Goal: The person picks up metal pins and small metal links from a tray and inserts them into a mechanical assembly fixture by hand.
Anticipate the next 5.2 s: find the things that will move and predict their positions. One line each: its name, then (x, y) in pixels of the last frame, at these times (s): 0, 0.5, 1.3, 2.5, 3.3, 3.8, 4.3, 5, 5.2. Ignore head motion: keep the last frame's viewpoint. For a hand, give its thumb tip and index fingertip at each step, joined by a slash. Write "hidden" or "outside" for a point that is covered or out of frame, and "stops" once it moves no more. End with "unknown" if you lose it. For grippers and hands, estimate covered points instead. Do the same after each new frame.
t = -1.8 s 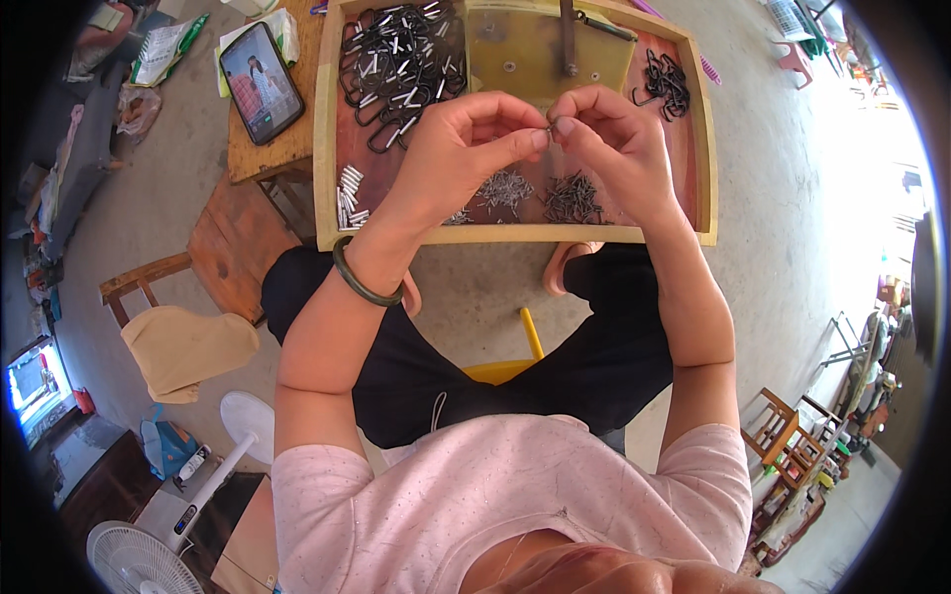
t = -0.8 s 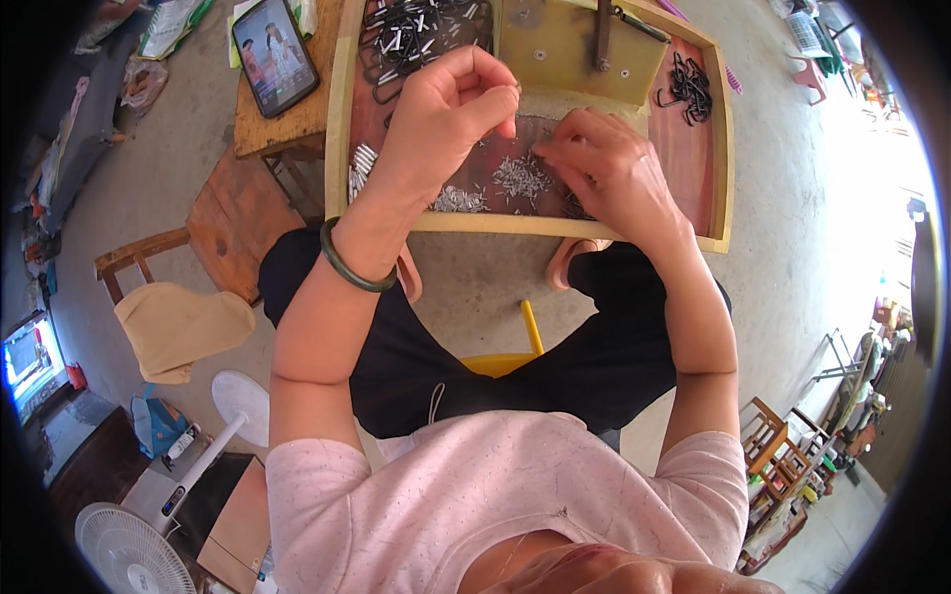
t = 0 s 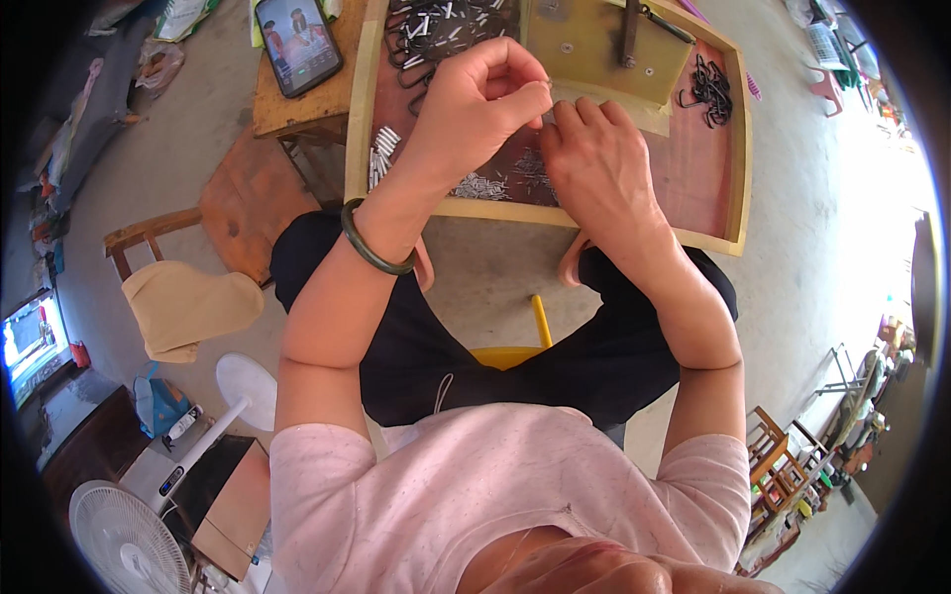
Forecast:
small silver metal gate tube: hidden (570, 94) (571, 80) (560, 88) outside stops
black carabiner hook body: hidden hidden hidden hidden hidden hidden hidden (675, 108) (601, 64)
left hand: (546, 91)/(544, 86) (565, 95)/(567, 90) (556, 82)/(553, 77) (549, 102)/(548, 93) (493, 5)/outside outside/(485, 1) (544, 12)/(548, 18) (608, 67)/(594, 83) (589, 61)/(581, 86)
right hand: (559, 149)/(563, 148) (586, 80)/(575, 75) (585, 82)/(579, 79) (582, 95)/(580, 72) outside (674, 31)/(669, 33) (697, 126)/(692, 123) (674, 120)/(674, 103) (628, 84)/(609, 66)

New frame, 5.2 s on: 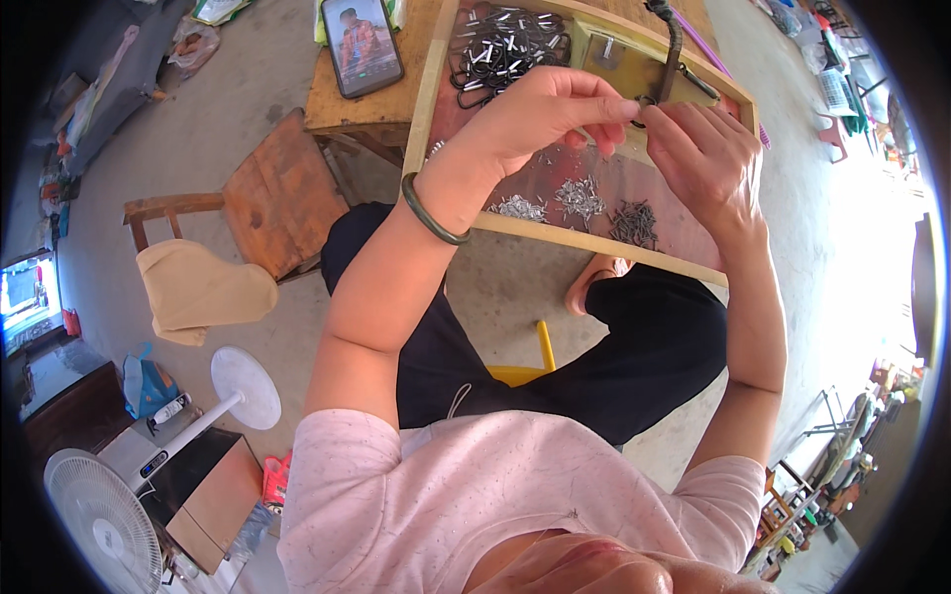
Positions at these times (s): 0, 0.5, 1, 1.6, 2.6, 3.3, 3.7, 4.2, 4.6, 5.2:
black carabiner hook body: (640, 113) (629, 67) (616, 41) (614, 46) (607, 62) (614, 66) (615, 61) stops
left hand: (633, 110)/(621, 130) (620, 82)/(615, 80) (607, 57)/(577, 54) (598, 62)/(557, 82) (595, 56)/outside (585, 51)/(563, 2) stops
right hand: (660, 132)/(647, 115) (625, 86)/(642, 34) (619, 63)/(638, 26) (619, 67)/(638, 22) (626, 50)/(606, 5) (635, 51)/(624, 4) (563, 199)/(560, 189) (540, 212)/(542, 202) (549, 197)/(546, 182) (630, 42)/(628, 32)

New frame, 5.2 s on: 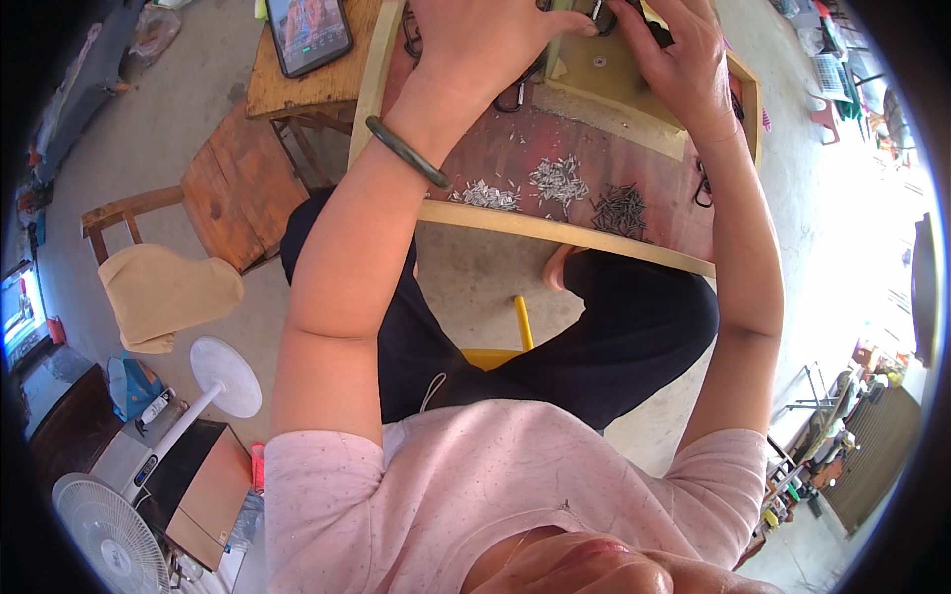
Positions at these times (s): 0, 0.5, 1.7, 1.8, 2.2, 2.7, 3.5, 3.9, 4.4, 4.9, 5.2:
right hand: (624, 3)/outside outside outside (614, 2)/outside (605, 20)/outside (615, 7)/(620, 1) (629, 11)/outside (616, 5)/outside (621, 1)/outside outside (639, 10)/(638, 2)

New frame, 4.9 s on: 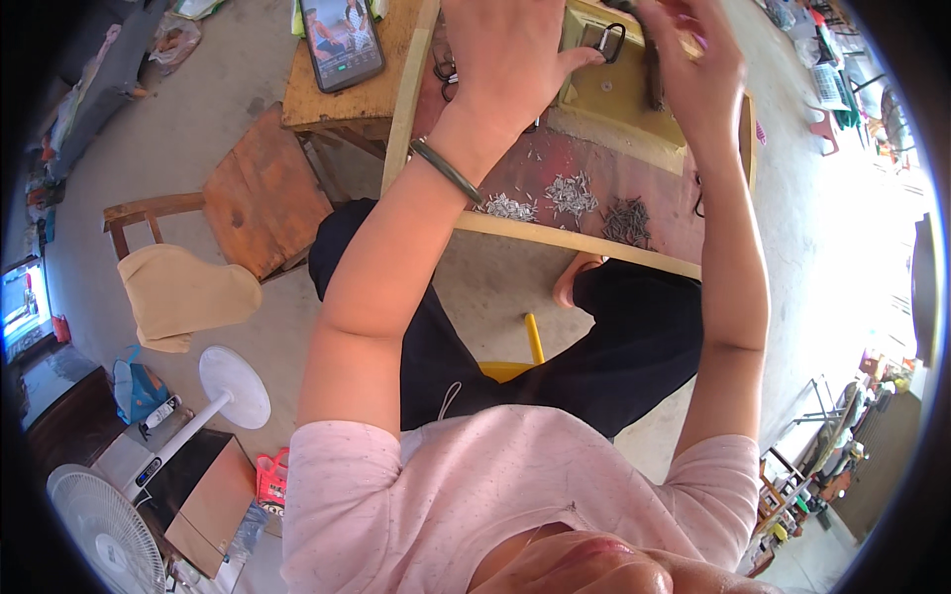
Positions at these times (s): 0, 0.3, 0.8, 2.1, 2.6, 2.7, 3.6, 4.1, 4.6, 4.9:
small silver metal gate tube: hidden hidden hidden (592, 136) (607, 147) (615, 158) (630, 157) hidden hidden hidden
tiny dark metal spring: hidden hidden hidden hidden (623, 191) (623, 157) (623, 151) hidden hidden hidden
left hand: (588, 47)/outside (578, 41)/outside outside (575, 133)/(580, 122) (596, 153)/(595, 142) (602, 162)/(601, 149) (611, 154)/(611, 151) (586, 133)/(583, 130) (583, 129)/(580, 125) (579, 131)/(575, 124)
right hand: (633, 11)/outside (642, 40)/(641, 32) (464, 177)/(464, 165) (612, 215)/(612, 212) (622, 192)/(620, 179) (632, 168)/(627, 157) (629, 155)/(626, 141) (611, 174)/(610, 167) (590, 181)/(590, 175) (588, 171)/(591, 165)

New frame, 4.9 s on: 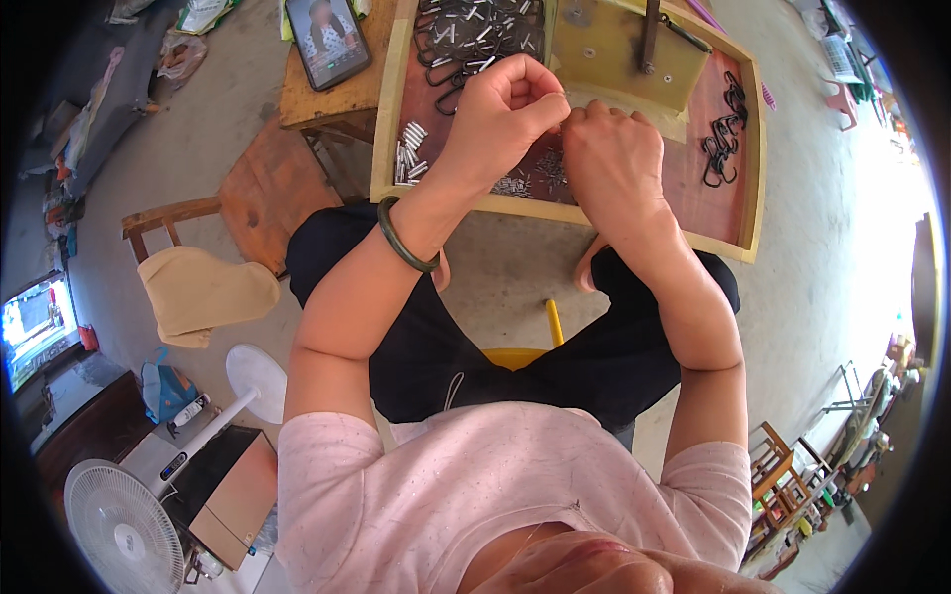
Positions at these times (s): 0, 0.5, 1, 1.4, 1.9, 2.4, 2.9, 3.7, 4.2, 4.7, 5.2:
small silver metal gate tube: hidden (584, 93) (576, 89) (585, 106) (584, 103) (577, 93) (580, 5) stops
black carabiner hook body: hidden hidden hidden hidden hidden hidden hidden hidden (703, 115) (614, 37) (604, 13)
left hand: (563, 101)/(560, 94) (574, 94)/(576, 89) (567, 94)/(563, 87) (564, 106)/(566, 100) (560, 98)/(568, 93) (568, 106)/(568, 88) (519, 22)/(505, 13) (560, 33)/(552, 28) (582, 42)/(571, 39) (614, 67)/(606, 65) (583, 16)/(562, 13)
right hand: (585, 144)/(588, 139) (598, 82)/(587, 82) (589, 82)/(582, 84) (590, 99)/(582, 104) (592, 101)/(584, 100) (592, 97)/(586, 80) outside (714, 160)/(721, 157) (711, 126)/(713, 120) (622, 53)/(607, 19) (610, 37)/outside

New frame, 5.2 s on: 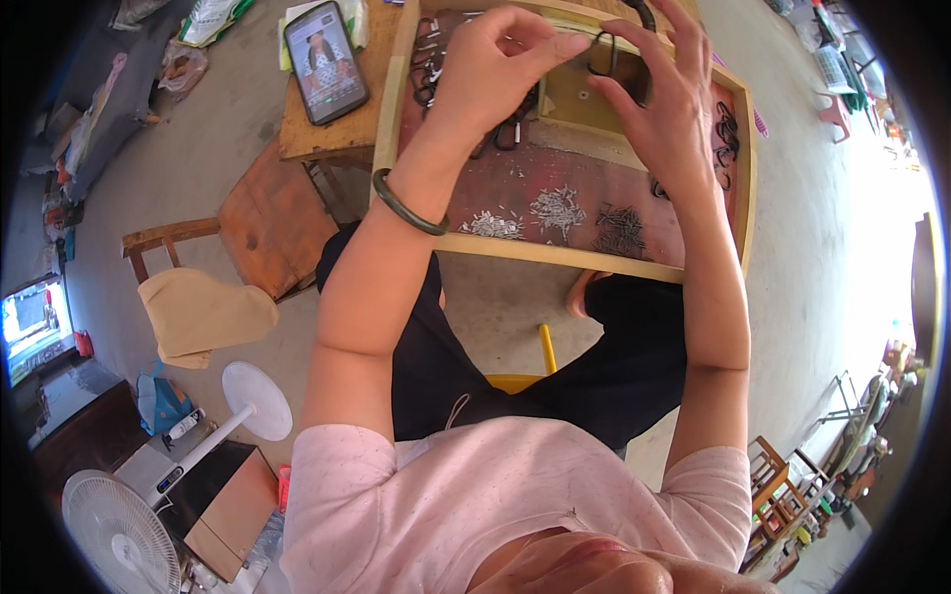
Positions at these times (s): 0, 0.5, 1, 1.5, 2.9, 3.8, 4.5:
black carabiner hook body: (603, 53) (587, 39) (587, 42) (591, 43) (583, 57) stops
left hand: (582, 56)/(561, 51) (577, 54)/(546, 52) (575, 62)/(539, 77) (596, 69)/(541, 86) (560, 53)/(527, 5) (561, 49)/(531, 4) (567, 50)/(523, 1)
right hand: (607, 77)/(615, 22) (594, 65)/(605, 9) (591, 71)/(600, 11) (609, 41)/outside (601, 50)/(589, 2) (602, 49)/(588, 1) (543, 199)/(537, 179)

